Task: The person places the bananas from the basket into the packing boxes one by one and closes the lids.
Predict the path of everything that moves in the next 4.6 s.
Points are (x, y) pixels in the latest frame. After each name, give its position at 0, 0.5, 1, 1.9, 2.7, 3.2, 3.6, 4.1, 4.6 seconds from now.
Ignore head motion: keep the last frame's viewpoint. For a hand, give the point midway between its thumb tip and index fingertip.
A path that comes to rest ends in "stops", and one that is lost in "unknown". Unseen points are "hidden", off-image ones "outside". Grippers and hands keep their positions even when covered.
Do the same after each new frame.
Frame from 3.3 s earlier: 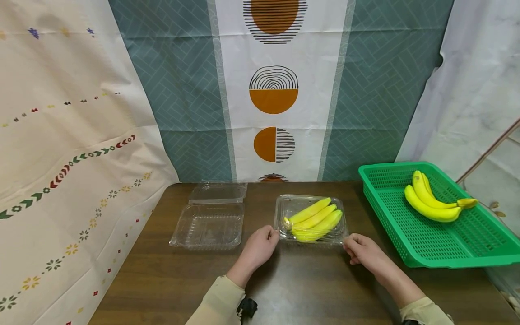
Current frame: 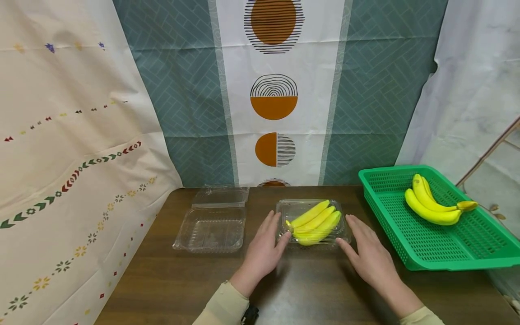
clear plastic clamshell box with bananas: (312, 223) (312, 224) (312, 223) (313, 221) (316, 216) (318, 212) (320, 209) (321, 207) (322, 204)
left hand: (283, 223) (288, 227) (291, 230) (294, 232) unknown
right hand: (340, 229) (333, 231) (327, 235) (325, 236) (328, 229) (330, 224) (331, 221) (332, 217) unknown

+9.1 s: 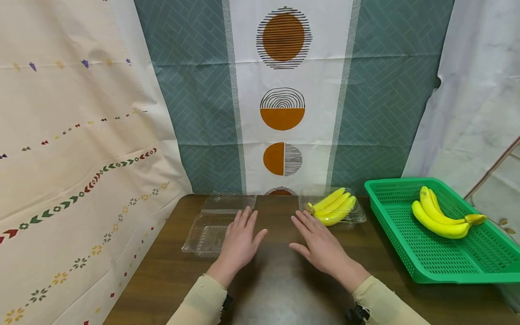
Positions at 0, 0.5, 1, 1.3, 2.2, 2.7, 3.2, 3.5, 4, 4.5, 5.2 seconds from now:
empty clear plastic clamshell box: (221, 227) (221, 227) (221, 227) (221, 227) (221, 227) (221, 227) (224, 228) (224, 228) (224, 229) (226, 230) (232, 231)
left hand: (259, 222) (245, 224) (234, 226) (228, 228) (211, 232) (203, 234) (199, 237) stops
right hand: (290, 233) (276, 238) (267, 242) (260, 245) (244, 255) (239, 260) (237, 263) unknown

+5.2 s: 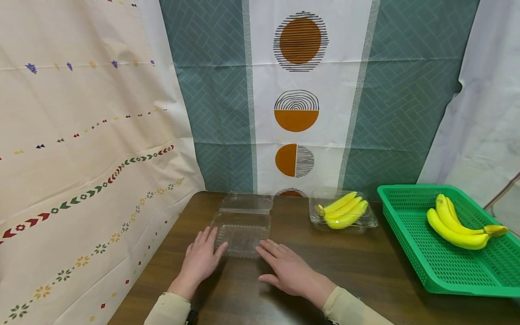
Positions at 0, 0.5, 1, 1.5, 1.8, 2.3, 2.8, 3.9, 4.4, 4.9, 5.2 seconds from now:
empty clear plastic clamshell box: (243, 227) (247, 229) (250, 229) (255, 231) (257, 231) (258, 232) (260, 234) stops
right hand: (256, 263) (261, 264) (267, 266) (272, 267) unknown

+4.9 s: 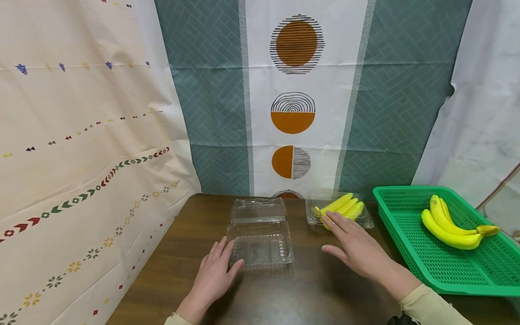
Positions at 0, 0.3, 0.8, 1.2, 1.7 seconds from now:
right hand: (321, 233) (334, 226) (353, 215) (372, 206) (393, 201)

